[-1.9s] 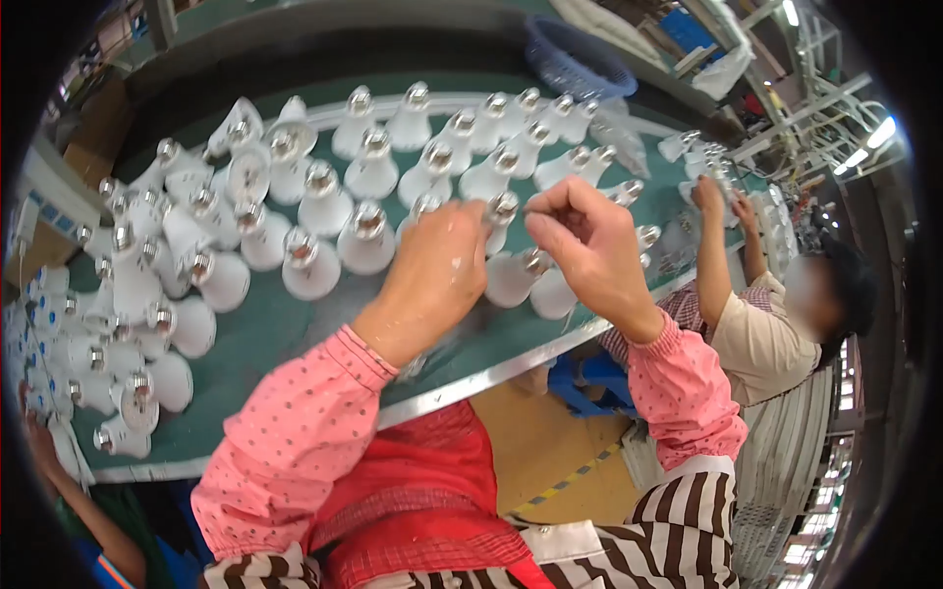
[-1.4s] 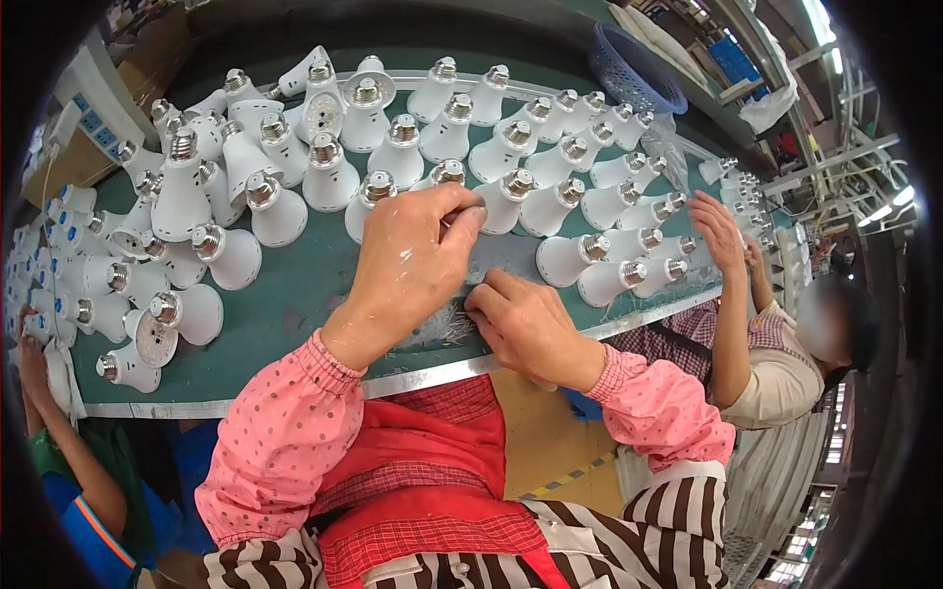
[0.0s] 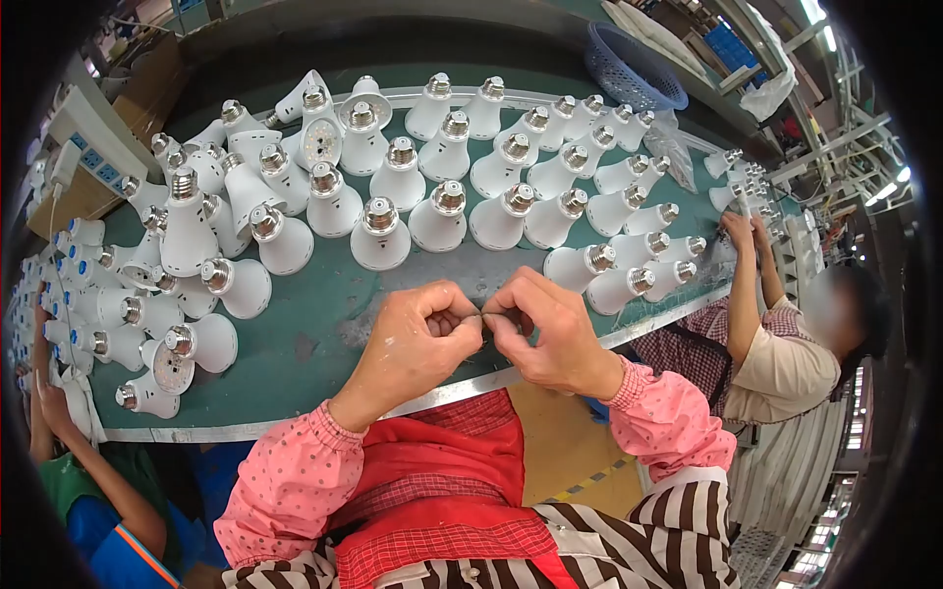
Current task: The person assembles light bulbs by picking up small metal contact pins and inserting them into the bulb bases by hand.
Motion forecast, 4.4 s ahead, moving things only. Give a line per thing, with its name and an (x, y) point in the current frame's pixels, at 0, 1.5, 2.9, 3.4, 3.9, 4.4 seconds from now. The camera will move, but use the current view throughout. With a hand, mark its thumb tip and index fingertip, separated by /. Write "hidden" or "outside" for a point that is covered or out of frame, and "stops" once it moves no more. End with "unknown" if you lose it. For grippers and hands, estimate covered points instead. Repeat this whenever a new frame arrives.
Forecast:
small metal contact pin: (482, 314) (487, 340) (490, 325) (497, 328) (566, 230) (526, 186)
left hand: (474, 327)/(469, 330) (481, 346)/(471, 355) (485, 335)/(486, 346) (489, 339)/(492, 348) (516, 277)/(506, 239) (516, 224)/(508, 182)
right hand: (497, 323)/(498, 312) (503, 337)/(504, 339) (516, 333)/(508, 324) (513, 333)/(513, 326) (573, 240)/(573, 232) (538, 194)/(543, 182)

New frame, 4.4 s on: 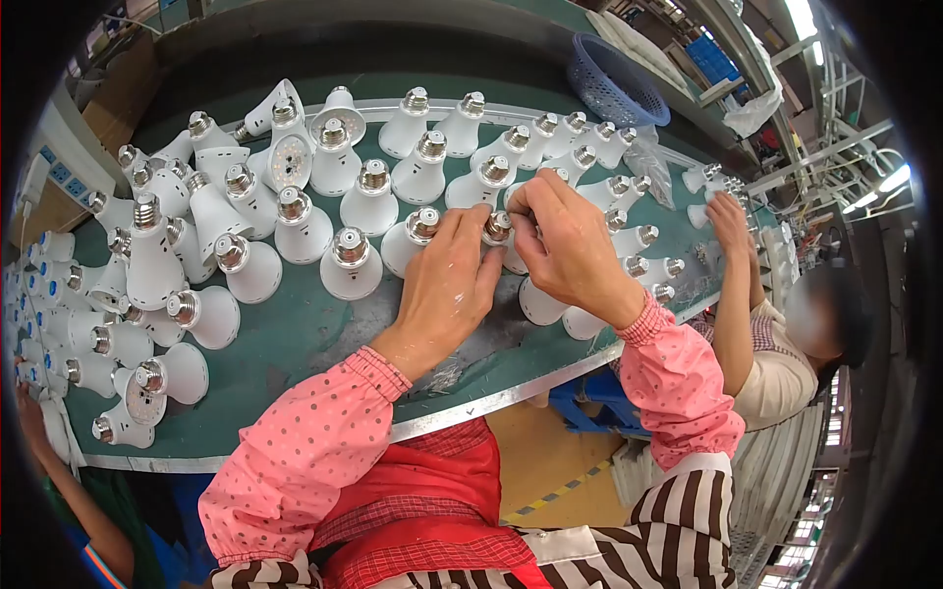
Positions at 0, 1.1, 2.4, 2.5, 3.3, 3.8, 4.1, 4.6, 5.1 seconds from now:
left hand: (493, 253)/(486, 209) (494, 252)/(486, 217) (492, 253)/(485, 218) (492, 255)/(485, 220) (494, 257)/(489, 210) (384, 259)/(388, 245) (384, 268)/(388, 255) (416, 321)/(412, 302) (431, 333)/(428, 322)
right hand: (517, 224)/(523, 212) (506, 212)/(509, 215) (506, 212)/(507, 207) (508, 214)/(508, 209) (520, 212)/(521, 207) (483, 361)/(478, 350) (467, 375)/(458, 362) (454, 324)/(453, 325) (453, 319)/(451, 317)

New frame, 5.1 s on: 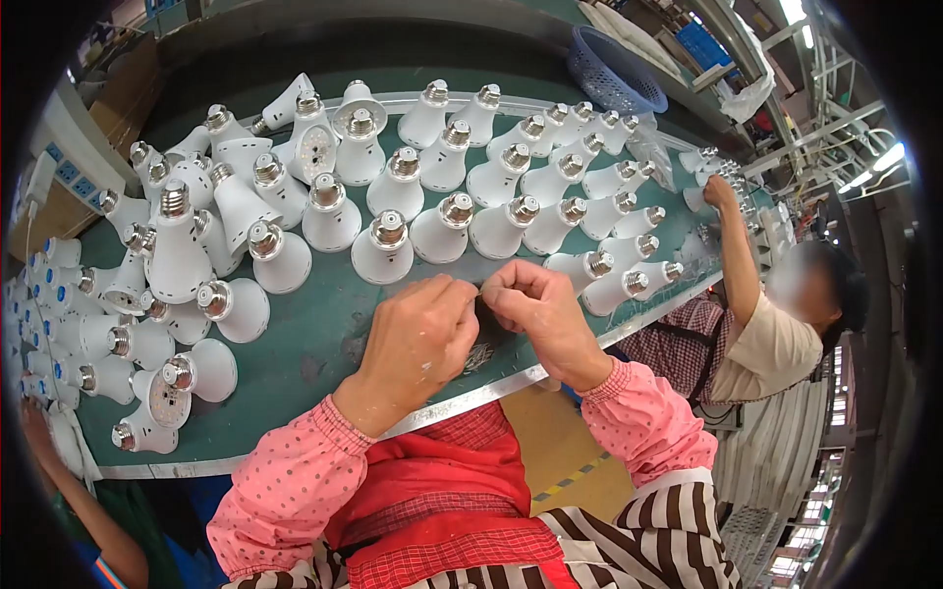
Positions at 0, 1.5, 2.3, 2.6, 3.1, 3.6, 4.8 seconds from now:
small metal contact pin: (480, 292) (479, 331) (446, 355) (427, 359) (420, 367) (416, 370) (404, 385)
left hand: (468, 311)/(466, 300) (473, 346)/(459, 350) (436, 370)/(427, 374) (417, 377)/(409, 374) (407, 382)/(399, 383) (409, 382)/(402, 380) (393, 401)/(384, 403)
right hand: (488, 297)/(485, 295) (494, 335)/(491, 324) (464, 357)/(466, 349) (446, 357)/(446, 352) (439, 367)/(435, 361) (442, 367)/(442, 364) (424, 386)/(422, 379)

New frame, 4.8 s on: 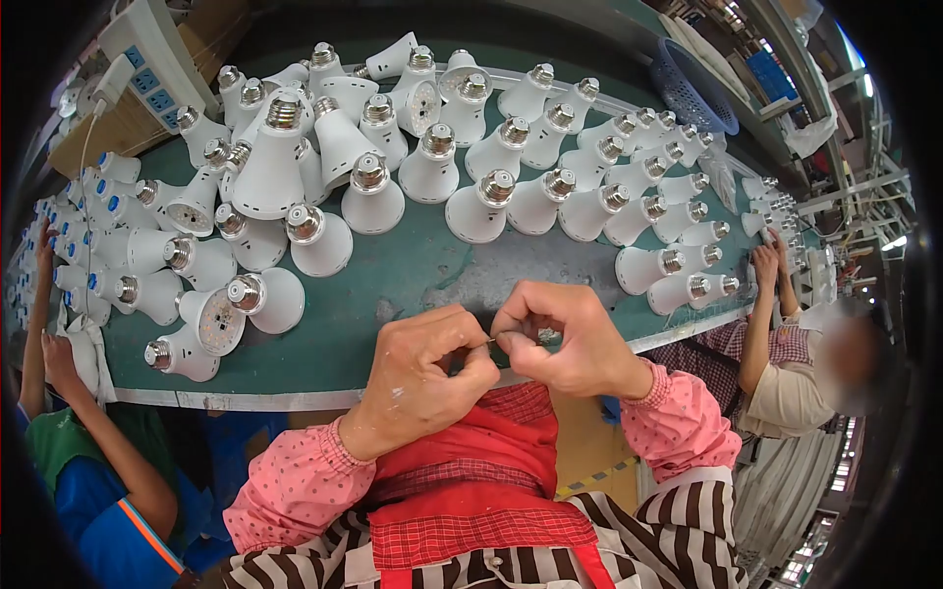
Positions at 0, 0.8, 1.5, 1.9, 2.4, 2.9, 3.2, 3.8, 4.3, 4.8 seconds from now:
small metal contact pin: (492, 339) (503, 340) (513, 342) (522, 340) (526, 179) (504, 171) (495, 171) (494, 171) (495, 171) hidden
left hand: (478, 353)/(471, 353) (477, 352)/(464, 351) (499, 352)/(505, 357) (515, 353)/(516, 359) (499, 214)/(484, 161) (491, 216)/(484, 176) stops
right hand: (510, 343)/(510, 335) (507, 336)/(507, 332) (524, 342)/(524, 335) (543, 343)/(545, 342) (539, 194)/(544, 184) (519, 184)/(523, 169) (521, 182)/(515, 165) (497, 168)/(503, 170) (496, 166)/(499, 169) (568, 334)/(561, 320)

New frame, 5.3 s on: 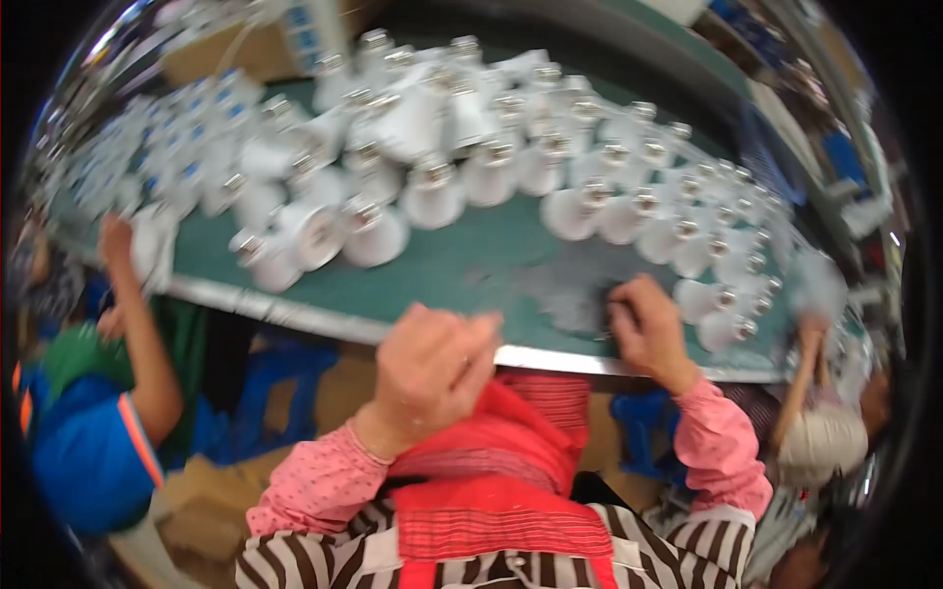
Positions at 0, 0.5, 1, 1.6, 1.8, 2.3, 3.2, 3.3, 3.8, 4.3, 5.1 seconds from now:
small metal contact pin: hidden hidden hidden hidden hidden hidden hidden hidden hidden (545, 289) (521, 232)
left hand: (484, 337)/(492, 313) (369, 408)/(365, 411) (393, 319)/(388, 318) (427, 263)/(421, 262) (433, 262)/(429, 258) (421, 270)/(420, 263) (387, 278)/(388, 266) (366, 298)/(369, 284) (463, 422)/(469, 416) (522, 314)/(536, 289) (506, 254)/(509, 244)
right hand: (618, 306)/(618, 299) (638, 284)/(637, 282) (631, 286)/(633, 284) (629, 289)/(635, 281) (634, 287)/(637, 282) (633, 278)/(636, 278) (643, 272)/(644, 274) (643, 274)/(643, 276) (638, 228)/(629, 232) (559, 298)/(549, 291) (536, 239)/(543, 221)

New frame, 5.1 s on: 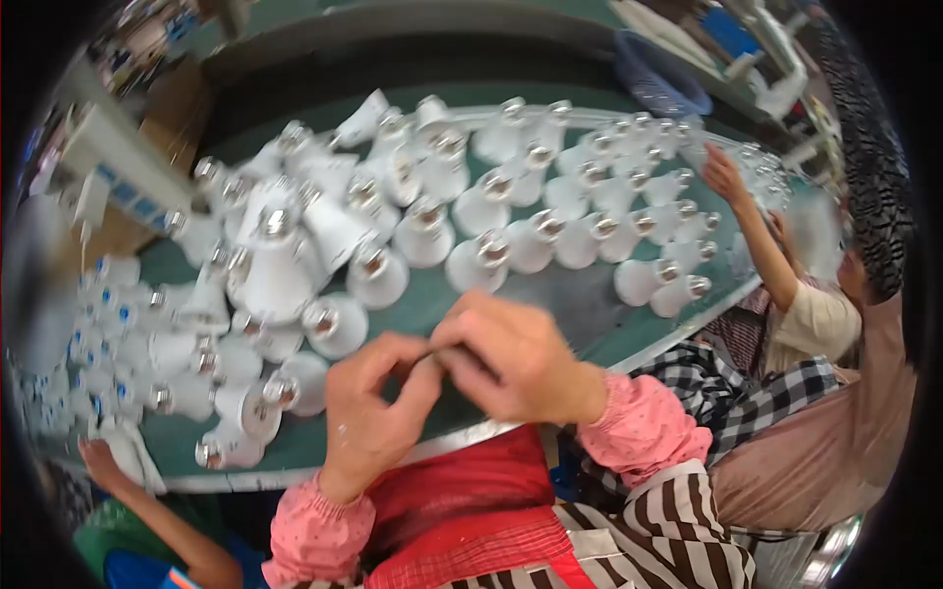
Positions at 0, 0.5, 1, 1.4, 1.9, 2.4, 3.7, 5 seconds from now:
small metal contact pin: (432, 350) (412, 394) (375, 435) (375, 427) (386, 413) (371, 426) (394, 417) (421, 391)
left hand: (428, 370)/(426, 359) (411, 406)/(406, 413) (379, 448)/(371, 452) (373, 439)/(371, 445) (382, 423)/(374, 430) (366, 436)/(361, 444) (387, 431)/(396, 434) (382, 415)/(380, 389)
right hand: (448, 354)/(447, 344) (436, 399)/(425, 396) (394, 426)/(379, 436) (395, 425)/(379, 429) (405, 416)/(398, 412) (390, 427)/(383, 420) (406, 420)/(400, 414) (438, 388)/(436, 386)

